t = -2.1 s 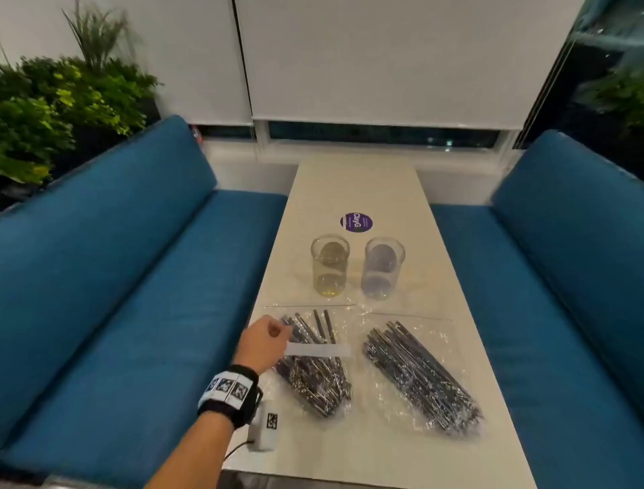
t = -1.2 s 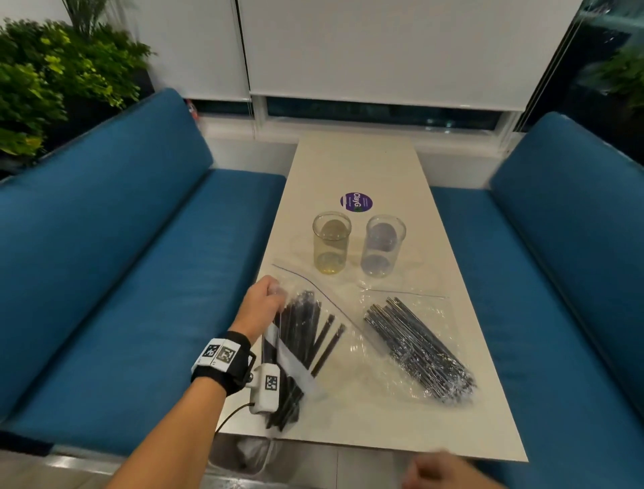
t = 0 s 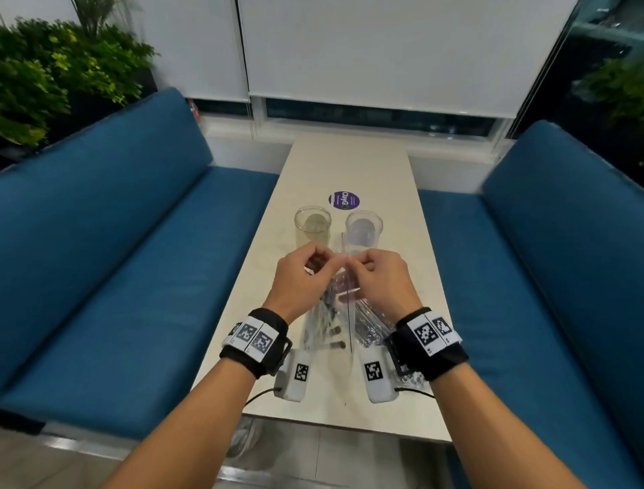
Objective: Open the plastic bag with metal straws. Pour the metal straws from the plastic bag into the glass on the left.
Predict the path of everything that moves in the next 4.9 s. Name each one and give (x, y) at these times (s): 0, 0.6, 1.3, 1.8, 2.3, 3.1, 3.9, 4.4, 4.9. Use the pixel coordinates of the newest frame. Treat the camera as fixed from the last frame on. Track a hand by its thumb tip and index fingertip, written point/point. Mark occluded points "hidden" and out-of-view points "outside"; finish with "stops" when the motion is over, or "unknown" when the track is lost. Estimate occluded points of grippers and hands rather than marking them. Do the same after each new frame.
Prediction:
clear zip plastic bag: (328, 308) (314, 310) (302, 300) (316, 292) (301, 292) (294, 271) (307, 286) (311, 297) (312, 290)
bundle of thick metal straws: (320, 318) (305, 314) (297, 306) (318, 300) (301, 298) (303, 280) (321, 301) (323, 308) (317, 283)
left hand: (340, 255)/(334, 262) (307, 259)/(311, 268) (288, 260)/(288, 265) (306, 250)/(311, 268) (283, 253)/(297, 251) (267, 239)/(267, 253) (281, 237)/(279, 246) (283, 275)/(294, 237) (327, 259)/(331, 257)
right hand: (349, 261)/(348, 271) (341, 267)/(335, 276) (330, 279)/(326, 274) (316, 279)/(321, 270) (342, 287)/(344, 254) (298, 291)/(317, 252) (313, 310)/(314, 275) (322, 298)/(308, 280) (338, 244)/(326, 251)

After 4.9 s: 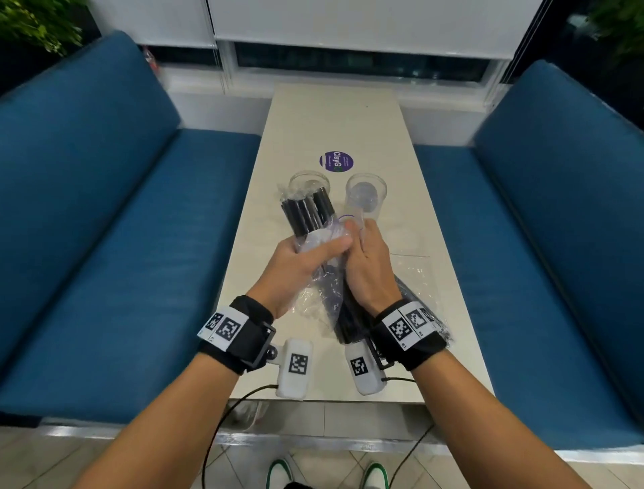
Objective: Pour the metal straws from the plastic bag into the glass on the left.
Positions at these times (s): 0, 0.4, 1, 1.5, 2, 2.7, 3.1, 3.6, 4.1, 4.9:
clear zip plastic bag: (327, 272) (309, 244) (355, 204) (333, 139) (335, 150) (305, 177) (302, 192) (299, 188) (360, 142) (301, 277)
bundle of thick metal straws: (327, 262) (289, 231) (342, 217) (340, 153) (338, 168) (315, 185) (308, 200) stops
yellowish clear glass: (309, 190) (309, 190) (309, 190) (309, 190) (301, 202) (301, 218) (300, 224) stops
left hand: (343, 238)/(344, 234) (306, 208)/(306, 212) (344, 211)/(350, 211) (304, 211)/(282, 198) (314, 213)/(288, 185) (317, 225)/(296, 203) (310, 229)/(294, 201) (316, 227)/(303, 207) (318, 225)/(275, 188) (287, 277)/(290, 258)
right hand: (353, 218)/(337, 226) (308, 275)/(324, 223) (361, 193)/(375, 176) (360, 126)/(371, 114) (362, 136)/(369, 123) (309, 149)/(314, 150) (315, 167)/(308, 172) (311, 182)/(307, 174) (403, 144)/(389, 140) (334, 301)/(317, 286)

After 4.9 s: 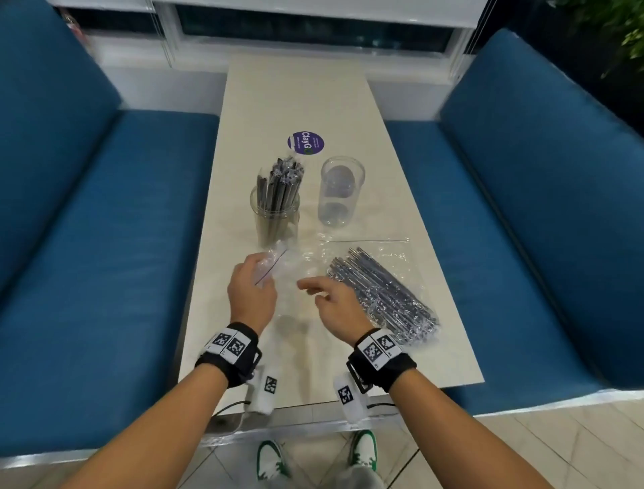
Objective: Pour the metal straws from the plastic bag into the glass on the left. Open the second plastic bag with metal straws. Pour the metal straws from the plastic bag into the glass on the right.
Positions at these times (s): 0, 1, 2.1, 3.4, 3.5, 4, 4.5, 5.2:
clear zip plastic bag: (380, 290) (392, 280) (401, 276) (378, 244) (380, 243) (388, 238) (394, 266) (400, 245)
bundle of thin metal straws: (382, 294) (391, 287) (400, 284) (369, 249) (371, 253) (387, 244) (391, 274) (397, 255)
left hand: (266, 278)/(267, 256) (341, 247)/(339, 252) (369, 215)/(375, 219) (348, 207)/(349, 205) (378, 208)/(372, 213) (350, 234)/(355, 224) (366, 205)/(365, 216) (360, 194)/(368, 213)
right hand: (319, 300)/(299, 285) (387, 231)/(386, 225) (382, 214)/(378, 241) (403, 204)/(402, 207) (412, 198)/(405, 204) (417, 221)/(419, 214) (414, 235)/(412, 228) (370, 275)/(383, 236)

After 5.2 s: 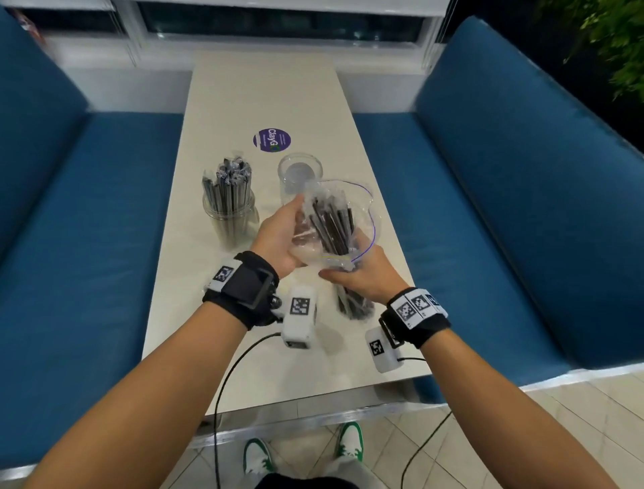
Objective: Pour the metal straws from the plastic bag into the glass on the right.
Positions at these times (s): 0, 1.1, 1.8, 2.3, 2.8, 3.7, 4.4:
clear zip plastic bag: (340, 242) (326, 217) (384, 171) (379, 126) (357, 130) (337, 148) (346, 162)
bundle of thin metal straws: (340, 252) (313, 210) (383, 168) (373, 132) (360, 138) (343, 153) (347, 169)
bluish clear glass: (300, 181) (300, 181) (300, 181) (304, 179) (315, 210) (311, 222) (310, 222)
left hand: (303, 192)/(314, 210) (325, 185)/(319, 188) (347, 172)/(380, 181) (320, 197)/(277, 165) (332, 215)/(298, 180) (327, 224)/(298, 191) (327, 224)/(302, 188)
right hand: (318, 274)/(333, 233) (325, 246)/(350, 197) (393, 134)/(413, 125) (406, 99)/(423, 94) (377, 93)/(391, 82) (365, 102)/(371, 92) (378, 120)/(383, 113)

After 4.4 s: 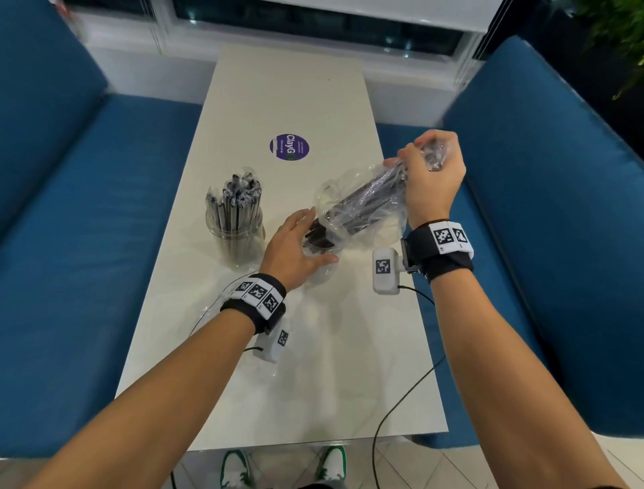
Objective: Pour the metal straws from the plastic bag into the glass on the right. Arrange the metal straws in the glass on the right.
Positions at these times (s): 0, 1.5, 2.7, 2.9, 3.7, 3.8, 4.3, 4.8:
clear zip plastic bag: (367, 199) (345, 214) (340, 362) (339, 362) (333, 347) stops
bundle of thin metal straws: (367, 200) (337, 223) (327, 230) (327, 230) (321, 229) (321, 227) (321, 227) (320, 234)
left hand: (338, 256)/(314, 212) (336, 258)/(311, 214) (326, 342)/(333, 323) (318, 337)/(321, 313) (340, 253)/(298, 206) (331, 247)/(308, 212) (326, 246)/(311, 218) (326, 249)/(302, 218)
right hand: (410, 153)/(417, 147) (375, 197)/(373, 195) (344, 358)/(348, 335) (355, 357)/(359, 337) (317, 226)/(306, 212) (321, 213)/(316, 212) (297, 244)/(289, 197) (331, 211)/(328, 215)

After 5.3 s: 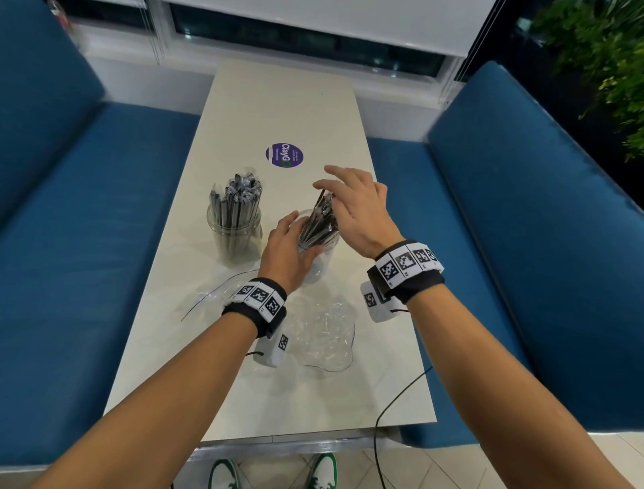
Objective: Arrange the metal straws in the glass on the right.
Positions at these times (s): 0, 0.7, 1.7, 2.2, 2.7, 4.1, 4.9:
left hand: (321, 245)/(306, 216) (323, 246)/(308, 229) (320, 246)/(296, 215) (319, 244)/(307, 217) (324, 249)/(299, 216) (317, 249)/(293, 218) (241, 225)/(241, 207)
right hand: (336, 197)/(317, 185) (318, 206)/(316, 206) (327, 193)/(325, 195) (322, 204)/(311, 209) (320, 214)/(337, 171) (353, 190)/(340, 187) (322, 174)/(313, 170)

